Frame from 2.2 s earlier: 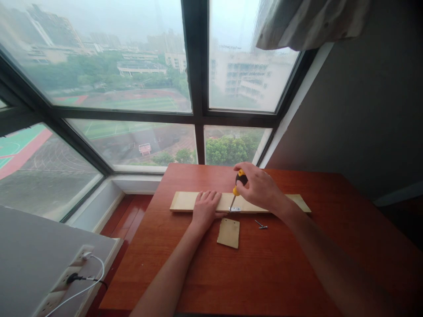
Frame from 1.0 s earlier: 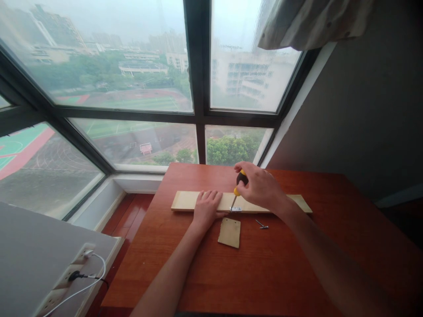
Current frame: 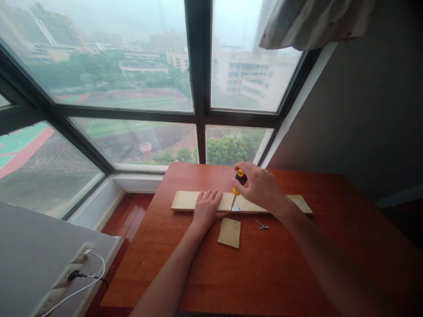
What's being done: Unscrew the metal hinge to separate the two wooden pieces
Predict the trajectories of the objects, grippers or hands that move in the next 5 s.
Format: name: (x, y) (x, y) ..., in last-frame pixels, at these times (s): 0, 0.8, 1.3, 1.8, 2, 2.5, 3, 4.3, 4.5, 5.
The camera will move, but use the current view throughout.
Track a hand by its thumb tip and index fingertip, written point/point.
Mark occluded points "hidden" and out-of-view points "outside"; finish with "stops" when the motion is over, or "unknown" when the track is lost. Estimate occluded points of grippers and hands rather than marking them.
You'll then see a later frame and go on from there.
left hand: (226, 214)/(223, 195) (227, 215)/(224, 195) (227, 214)/(224, 195) (228, 210)/(226, 198) (228, 207)/(231, 206) (229, 208)/(233, 210) stops

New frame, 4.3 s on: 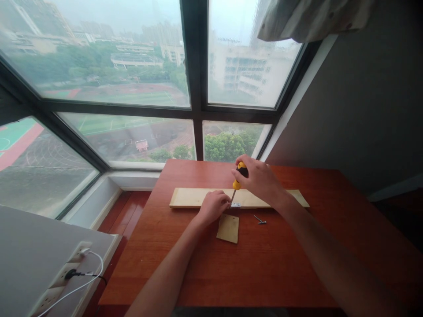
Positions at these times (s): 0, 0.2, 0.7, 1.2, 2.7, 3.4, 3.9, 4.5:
right hand: (236, 170)/(237, 167) (240, 171)/(238, 167) (238, 175)/(235, 168) (238, 171)/(239, 170) (241, 178)/(234, 167) (239, 170)/(241, 167) (243, 176)/(237, 166) (243, 178)/(236, 167)

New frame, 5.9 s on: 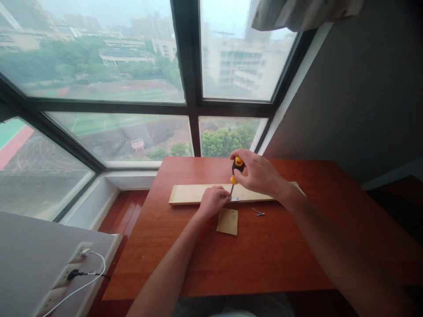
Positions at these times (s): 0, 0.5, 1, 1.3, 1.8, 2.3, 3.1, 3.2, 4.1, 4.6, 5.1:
yellow and black screwdriver: (235, 176) (236, 175) (236, 175) (237, 175) (237, 167) (286, 189) (288, 195) (285, 193) (261, 179) (248, 178) (242, 178)
small metal screw: (229, 199) (230, 199) (230, 198) (230, 199) (229, 198) (244, 206) (251, 213) stops
left hand: (230, 199)/(231, 200) (229, 198)/(231, 199) (229, 198)/(231, 199) (230, 197)/(231, 198) (231, 196)/(231, 197) (240, 206)/(243, 206) (226, 196)/(227, 195) (226, 196)/(227, 194) (226, 205)/(225, 188) (224, 203)/(222, 187) (221, 204)/(220, 186)
right hand: (237, 171)/(232, 162) (235, 166)/(235, 159) (233, 167)/(235, 160) (237, 166)/(235, 160) (241, 159)/(237, 149) (298, 178)/(301, 176) (303, 186)/(305, 184) unknown

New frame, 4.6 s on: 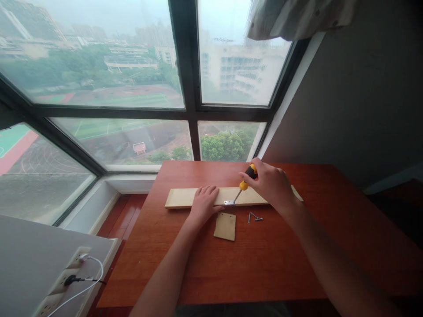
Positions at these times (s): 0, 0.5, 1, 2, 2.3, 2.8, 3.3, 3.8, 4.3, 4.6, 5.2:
right hand: (242, 174)/(252, 170) (239, 175)/(238, 172) (238, 176)/(238, 171) (238, 174)/(240, 171) (239, 176)/(235, 167) (239, 176)/(234, 164) (239, 176)/(234, 165) (239, 175)/(235, 167) (238, 175)/(236, 168) (240, 178)/(235, 167) (237, 175)/(239, 170)

